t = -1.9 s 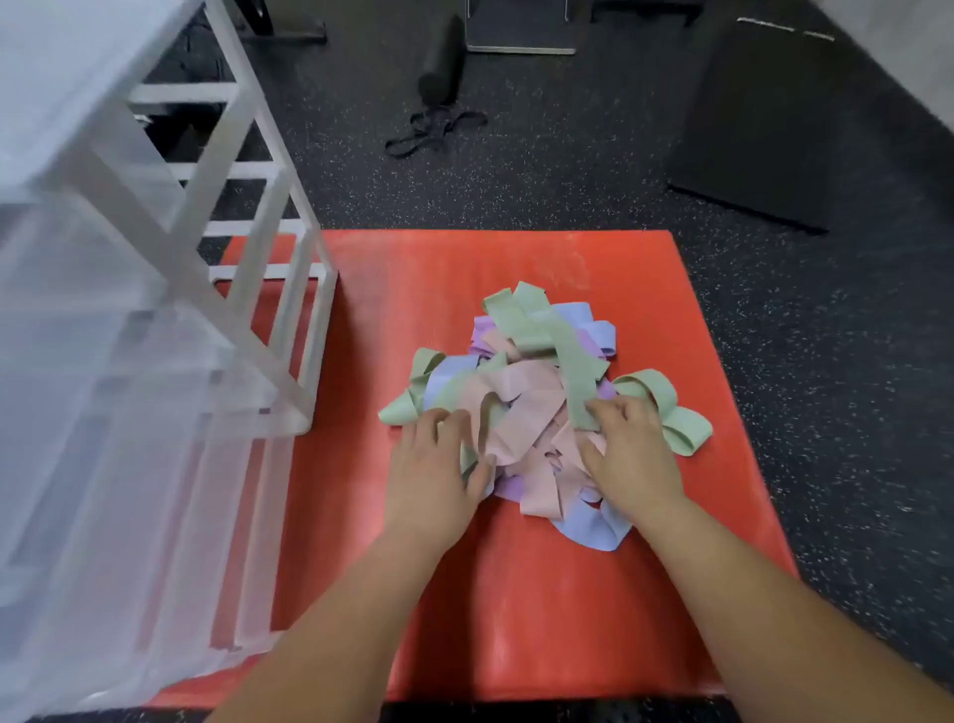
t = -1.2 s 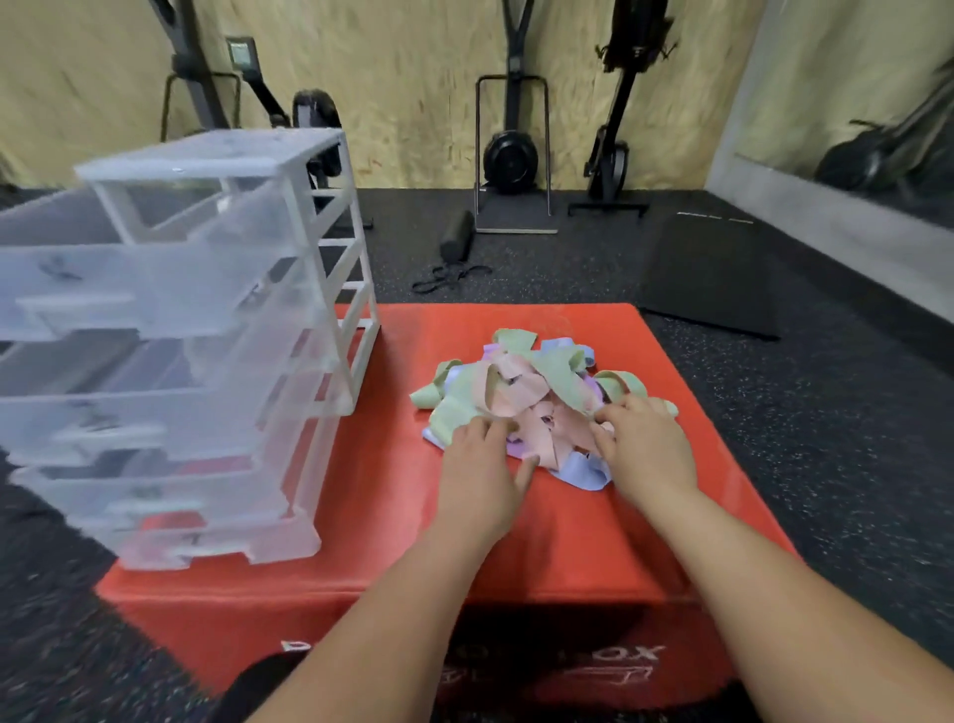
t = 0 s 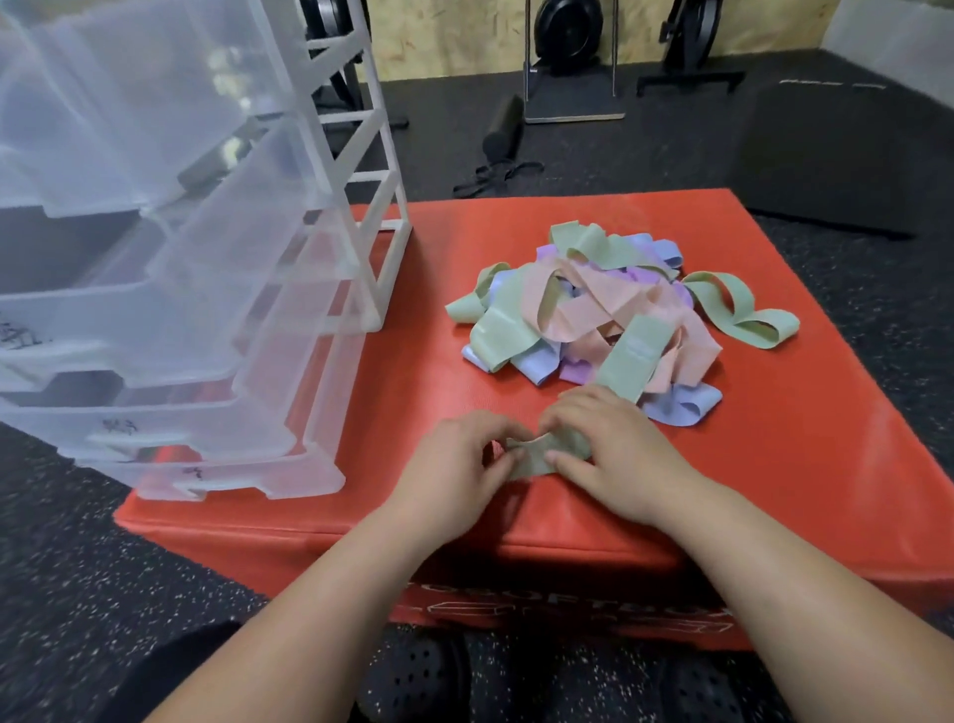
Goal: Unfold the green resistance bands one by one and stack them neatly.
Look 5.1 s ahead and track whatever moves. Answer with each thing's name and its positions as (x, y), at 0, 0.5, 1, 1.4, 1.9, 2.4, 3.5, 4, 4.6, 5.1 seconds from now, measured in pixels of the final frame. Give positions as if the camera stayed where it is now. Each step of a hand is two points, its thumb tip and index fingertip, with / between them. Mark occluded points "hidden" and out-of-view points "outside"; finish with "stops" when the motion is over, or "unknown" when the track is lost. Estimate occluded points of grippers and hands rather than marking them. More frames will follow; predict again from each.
green resistance band: (620, 379) (550, 390) (620, 470) (619, 486) (617, 495) stops
green resistance band: (505, 326) (505, 326) (505, 326) (505, 326) (505, 326) (507, 299) (534, 320) (620, 339) (638, 377) (625, 387)
left hand: (519, 453)/(530, 441) (436, 385)/(438, 377) (491, 448)/(488, 427) (486, 452)/(485, 423) (508, 371)/(489, 326) (488, 307)/(490, 306) (498, 323)/(494, 295) (580, 344)/(575, 300) (637, 363)/(643, 348) (629, 336)/(629, 327)
right hand: (548, 460)/(543, 436) (638, 414)/(645, 403) (728, 489)/(729, 470) (735, 497)/(741, 464) (620, 365)/(616, 354) (573, 349)/(568, 298) (556, 314)/(551, 300) (683, 268)/(664, 276) (702, 324)/(693, 330) (662, 344)/(657, 332)

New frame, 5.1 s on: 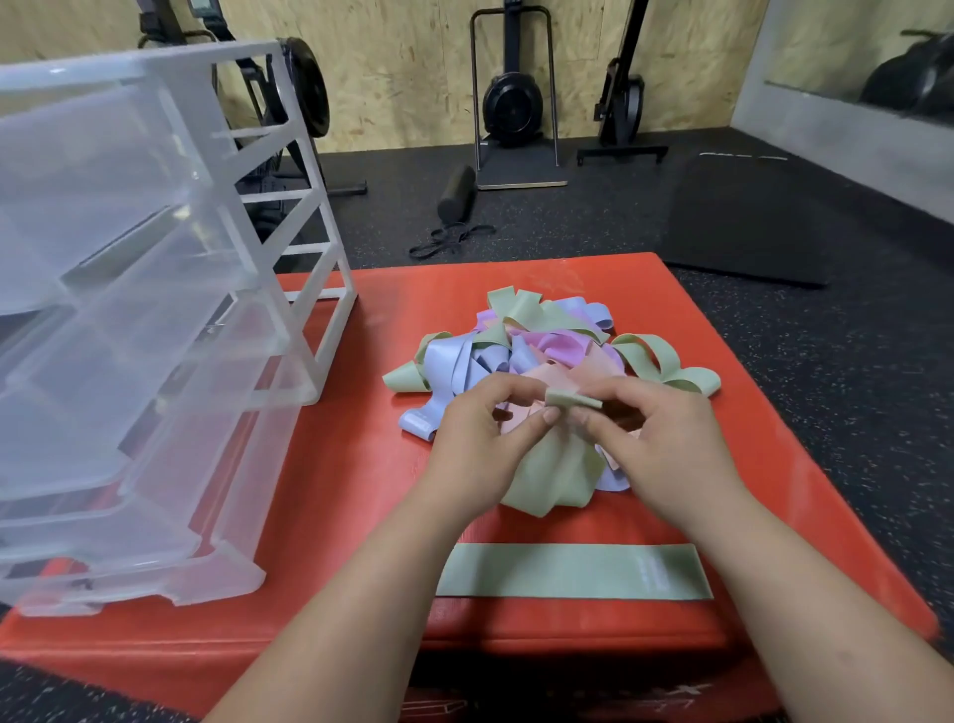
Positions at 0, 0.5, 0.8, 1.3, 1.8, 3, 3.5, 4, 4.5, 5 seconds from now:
green resistance band: (558, 455) (578, 416) (589, 460) (560, 569) (554, 593) (560, 588) stops
green resistance band: (663, 365) (663, 365) (663, 365) (663, 365) (663, 365) (663, 365) (663, 365) (667, 381) (701, 410) (741, 530)
left hand: (550, 408)/(549, 399) (525, 471)/(516, 471) (495, 494)/(483, 495) (423, 540)/(427, 515) (418, 550)/(421, 524) (463, 560)/(455, 514) (538, 448)/(534, 431) (545, 443)/(538, 427) (590, 468)/(593, 453) (638, 491)/(636, 462)
right hand: (580, 417)/(572, 406) (646, 369)/(642, 360) (717, 409)/(711, 397) (695, 540)/(703, 529) (680, 582)/(696, 541) (683, 547)/(676, 502) (698, 416)/(703, 374) (701, 388)/(697, 390) (762, 420)/(752, 407) (772, 536)/(767, 523)

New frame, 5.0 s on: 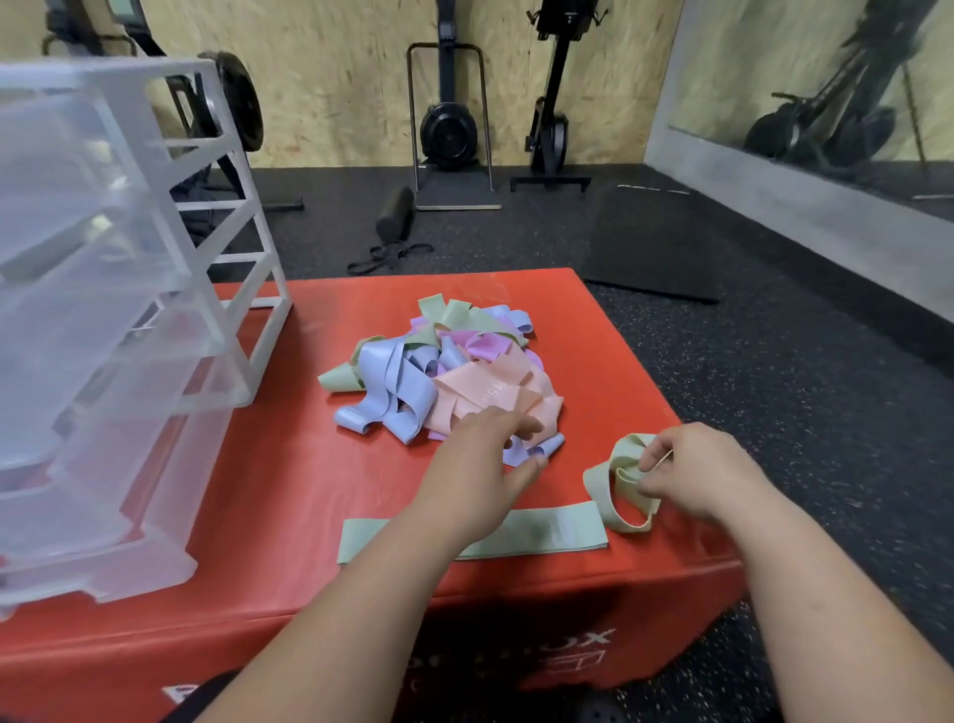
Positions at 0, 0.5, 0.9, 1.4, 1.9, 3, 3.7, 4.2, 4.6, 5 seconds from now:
green resistance band: (623, 483) (639, 486) (628, 426) (558, 377) (503, 409) (437, 438) (459, 411) (464, 428) (466, 423) (467, 404)
left hand: (541, 455)/(540, 432) (617, 477)/(603, 448) (598, 431)/(594, 388) (532, 419)/(529, 423) (452, 405)/(431, 445) (328, 428)/(325, 434) (346, 436)/(337, 396) (328, 430)/(321, 422) (358, 443)/(353, 428) (326, 396)/(342, 419)
right hand: (648, 487)/(644, 477) (637, 483)/(633, 467) (644, 402)/(653, 383) (603, 325)/(627, 303) (594, 367)/(616, 349) (542, 414)/(532, 406) (562, 376)/(564, 413) (551, 384)/(559, 424) (563, 379)/(553, 375) (574, 386)/(570, 396)

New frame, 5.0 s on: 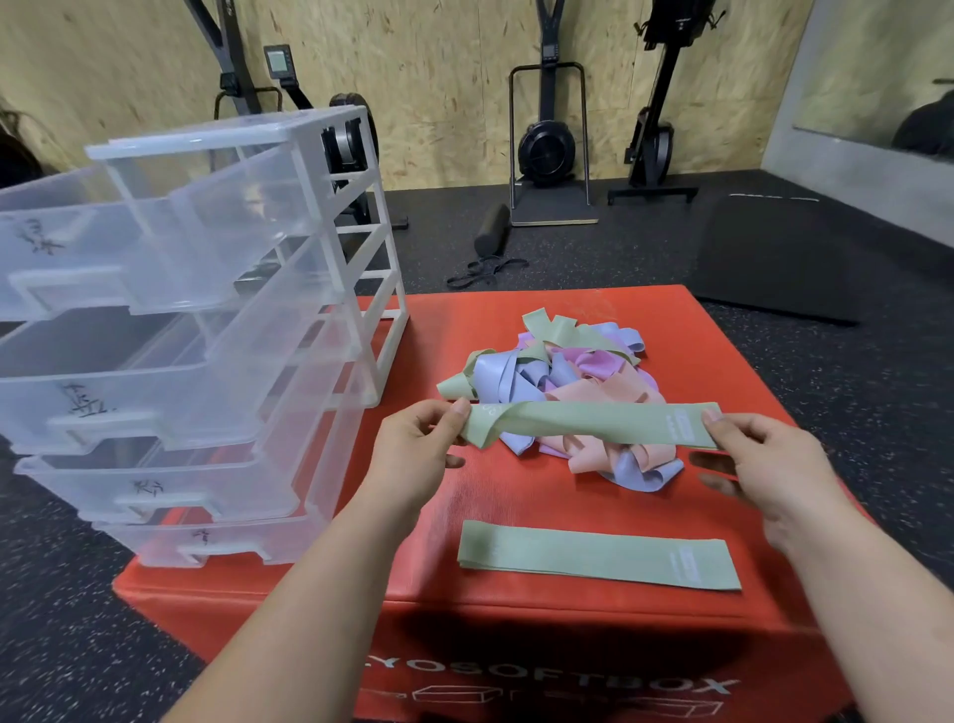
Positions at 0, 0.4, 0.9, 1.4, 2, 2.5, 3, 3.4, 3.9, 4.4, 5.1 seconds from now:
green resistance band: (589, 422) (575, 442) (564, 451) (560, 430) (541, 412) (558, 411) (554, 410) (564, 412) (567, 416) (567, 446) (583, 444)
left hand: (459, 404)/(472, 427) (466, 406)/(479, 401) (535, 400)/(522, 382) (537, 377)/(533, 386) (446, 343)/(450, 356) (441, 368)/(444, 385) (441, 375)/(442, 394) (448, 385)/(447, 403) (453, 391)/(450, 410) (444, 390)/(443, 408) (461, 410)/(462, 415)
right hand: (706, 412)/(700, 422) (673, 433)/(667, 414) (561, 451)/(563, 399) (568, 429)/(586, 419) (615, 459)/(633, 459) (631, 442)/(644, 428) (645, 439)/(635, 417) (645, 436)/(678, 432) (681, 437)/(658, 414) (664, 459)/(679, 456) (694, 445)/(691, 437)

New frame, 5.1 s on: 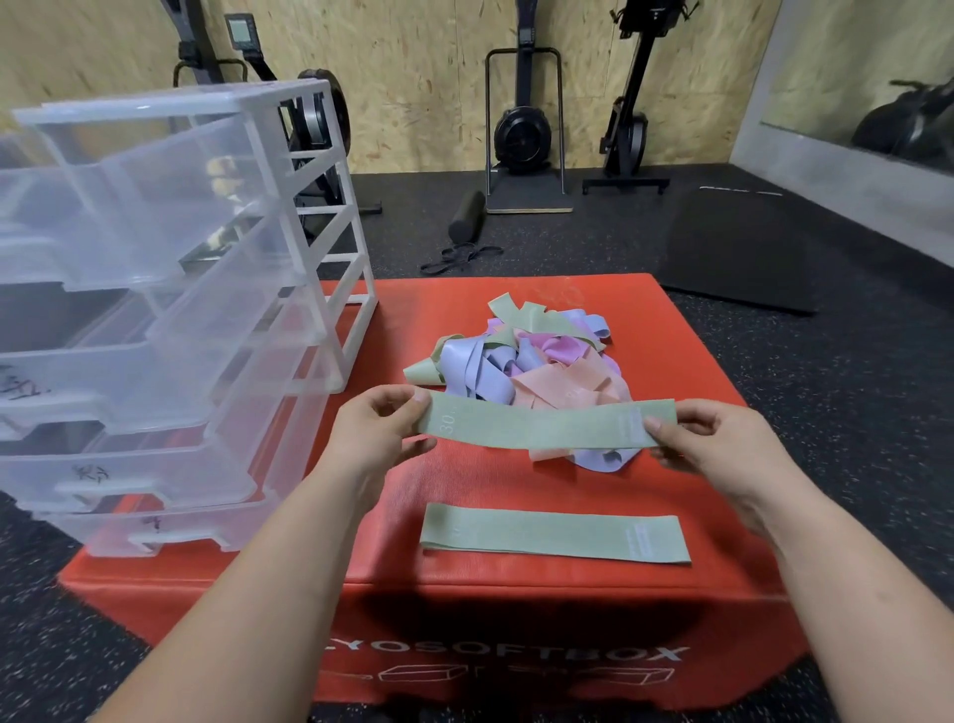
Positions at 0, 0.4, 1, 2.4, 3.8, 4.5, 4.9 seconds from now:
green resistance band: (546, 426) (556, 453) (555, 520) (550, 533) stops
green resistance band: (428, 365) (428, 365) (428, 365) (428, 365) (501, 406) (557, 389) (581, 386)
left hand: (424, 394)/(425, 399) (423, 434)/(423, 439) (435, 491)/(430, 485) (445, 470)/(439, 441) (444, 443)/(434, 416) (482, 420)/(472, 381) (514, 388)/(510, 364)
right hand: (648, 426)/(646, 418) (676, 446)/(667, 448) (670, 510)/(679, 506) (578, 485)/(575, 456) (561, 407)/(557, 387) (626, 383)/(623, 367) (621, 351)/(619, 341)

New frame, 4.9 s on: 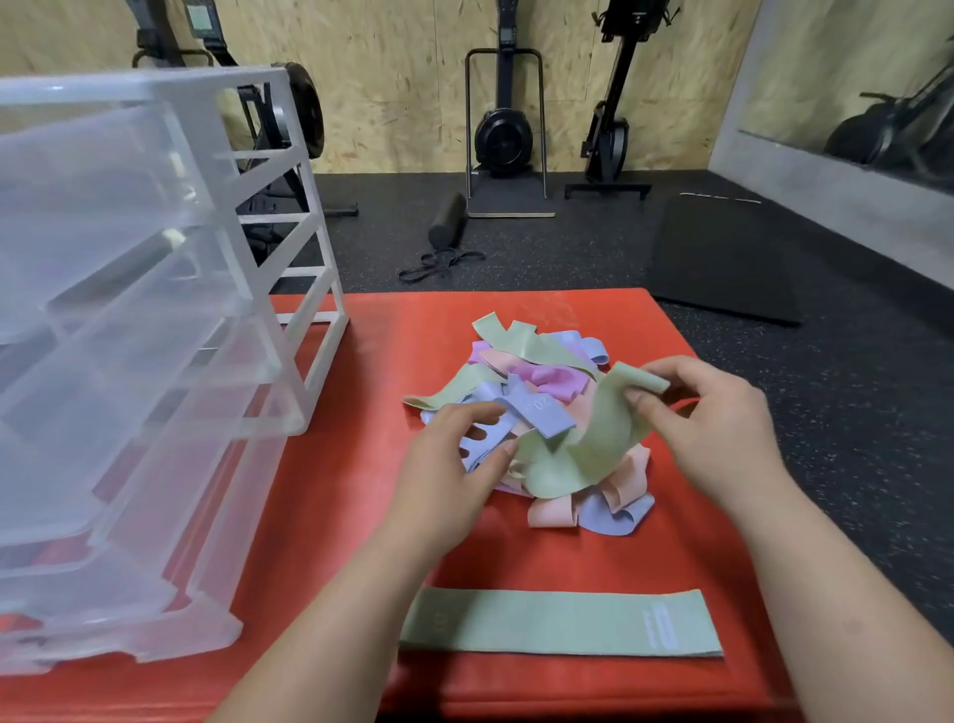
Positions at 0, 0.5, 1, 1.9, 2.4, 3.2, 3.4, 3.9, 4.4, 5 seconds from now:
green resistance band: (587, 440) (529, 455) (505, 488) (436, 436) (492, 479) (513, 509) (537, 528) (551, 560) (559, 608) (557, 622)
left hand: (508, 442)/(502, 412) (515, 421)/(515, 401) (462, 438)/(483, 450) (402, 377)/(411, 375) (434, 382)/(445, 381) (358, 433)/(369, 430) (373, 456)/(384, 454) (388, 522)/(396, 505) (399, 605)/(400, 598) (399, 607)/(401, 582)
right hand: (636, 399)/(634, 389) (536, 454)/(542, 395) (524, 449)/(510, 407) (528, 462)/(521, 455) (484, 463)/(485, 454) (623, 536)/(596, 520) (661, 498)/(618, 511) (674, 555)/(675, 547) (699, 582)/(709, 577) (689, 605)/(702, 590)

